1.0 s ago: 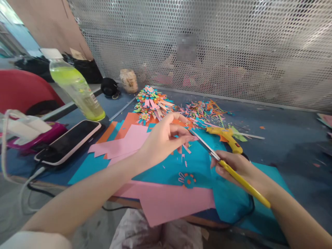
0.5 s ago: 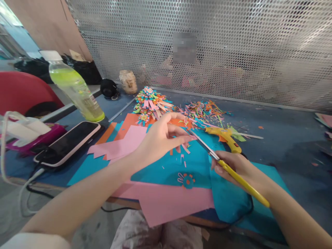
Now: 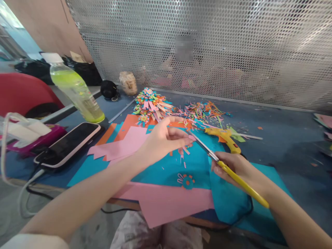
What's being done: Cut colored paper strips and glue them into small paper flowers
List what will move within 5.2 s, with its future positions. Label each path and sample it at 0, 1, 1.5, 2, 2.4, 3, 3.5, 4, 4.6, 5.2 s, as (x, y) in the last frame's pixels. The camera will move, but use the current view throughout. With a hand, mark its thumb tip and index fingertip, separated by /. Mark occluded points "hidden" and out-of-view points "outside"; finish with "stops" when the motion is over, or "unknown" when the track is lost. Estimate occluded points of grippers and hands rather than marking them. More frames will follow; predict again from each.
scissors with yellow and red handles: (220, 163) (220, 164) (220, 164) (221, 161) (222, 159) (219, 155) (214, 153) (209, 151) stops
small pink paper petal: (192, 138) (191, 139) (190, 139) (190, 138) (188, 135) (188, 137) (179, 139) (179, 138) (176, 142) (176, 141)
left hand: (194, 139)/(187, 124) (191, 140)/(185, 122) (189, 140)/(184, 121) (188, 138)/(183, 119) (188, 137)/(183, 120) (189, 140)/(189, 136) (176, 142)/(181, 141) (176, 143)/(181, 140) (175, 145)/(179, 144) (175, 146)/(177, 143)

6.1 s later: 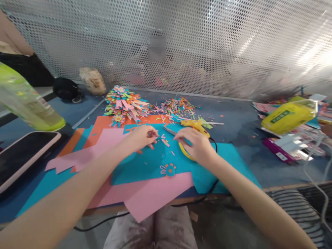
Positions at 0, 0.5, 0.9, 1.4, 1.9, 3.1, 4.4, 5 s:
yellow hot glue gun: (196, 126) (196, 126) (196, 126) (196, 126) (199, 123) (196, 110) (195, 113) (195, 113)
small pink paper petal: (157, 136) (157, 135) (161, 133) (165, 132) (166, 133) (163, 127) (160, 122) (160, 124)
left hand: (158, 139)/(158, 137) (158, 136)/(159, 136) (160, 135)/(164, 135) (166, 132)/(168, 132) (167, 134)/(166, 132) (163, 128)/(164, 125) (160, 122)/(159, 121) (159, 123)/(158, 120)
right hand: (180, 138)/(174, 140) (190, 103)/(183, 103) (193, 104)/(186, 102) (196, 114)/(191, 117) (194, 126)/(205, 129) (193, 124)/(201, 117) (191, 128)/(201, 121) (191, 128)/(202, 120)

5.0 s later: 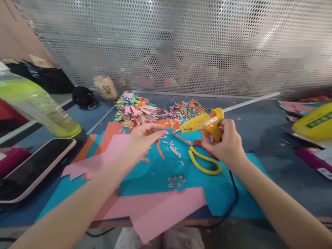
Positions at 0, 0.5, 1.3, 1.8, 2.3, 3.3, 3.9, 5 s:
yellow hot glue gun: (207, 122) (202, 123) (201, 123) (205, 124) (208, 132) stops
small teal and orange paper flower: (178, 183) (178, 183) (178, 183) (178, 183) (176, 182) (188, 148) stops
small pink paper petal: (167, 132) (166, 132) (165, 131) (167, 132) (169, 135) (180, 143) (184, 145) (183, 144)
left hand: (166, 131)/(165, 128) (166, 132)/(165, 129) (165, 131)/(164, 129) (166, 132)/(165, 129) (169, 135)/(168, 131) (180, 144)/(179, 139) (183, 146)/(182, 143) (181, 142)/(182, 138)
right hand: (202, 136)/(214, 128) (198, 136)/(209, 131) (198, 137)/(207, 131) (203, 133)/(211, 129) (180, 182)/(178, 170) (189, 150)/(194, 145) stops

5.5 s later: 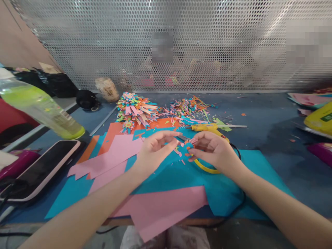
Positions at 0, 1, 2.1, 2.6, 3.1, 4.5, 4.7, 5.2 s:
yellow hot glue gun: (209, 129) (209, 129) (209, 129) (211, 129) hidden (215, 119) (215, 118) (214, 115)
small teal and orange paper flower: (187, 147) (187, 147) (187, 170) (189, 175) stops
left hand: (178, 142)/(180, 135) (179, 143)/(182, 138) (177, 155)/(186, 143) (181, 156)/(189, 138) (176, 150)/(184, 139) (189, 156)/(201, 138) (188, 157)/(195, 130) (175, 137)/(175, 137)
right hand: (189, 151)/(195, 143) (188, 153)/(195, 145) (194, 168)/(189, 171) (209, 132)/(215, 126) unknown

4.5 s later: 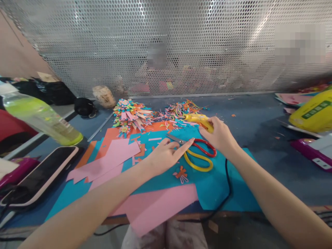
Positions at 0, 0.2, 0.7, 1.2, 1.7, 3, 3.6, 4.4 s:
yellow hot glue gun: (201, 121) (202, 121) (199, 118) (193, 120) (192, 121) (190, 122) (191, 127) (191, 127)
small teal and orange paper flower: (181, 174) (181, 174) (181, 174) (181, 174) (181, 174) (181, 174) (181, 174) (181, 162)
left hand: (180, 156)/(190, 139) (180, 157)/(184, 132) (166, 139)/(167, 139) (163, 137)/(164, 133) (161, 137)/(161, 133) (161, 136)/(161, 134) (163, 138)/(163, 134) (164, 139)/(164, 136)
right hand: (200, 127)/(205, 124) (201, 127)/(206, 124) (199, 130)/(204, 122) (195, 135)/(201, 122) (194, 134)/(199, 123) (194, 134)/(193, 126) (188, 150)/(186, 137) (183, 168)/(176, 165)

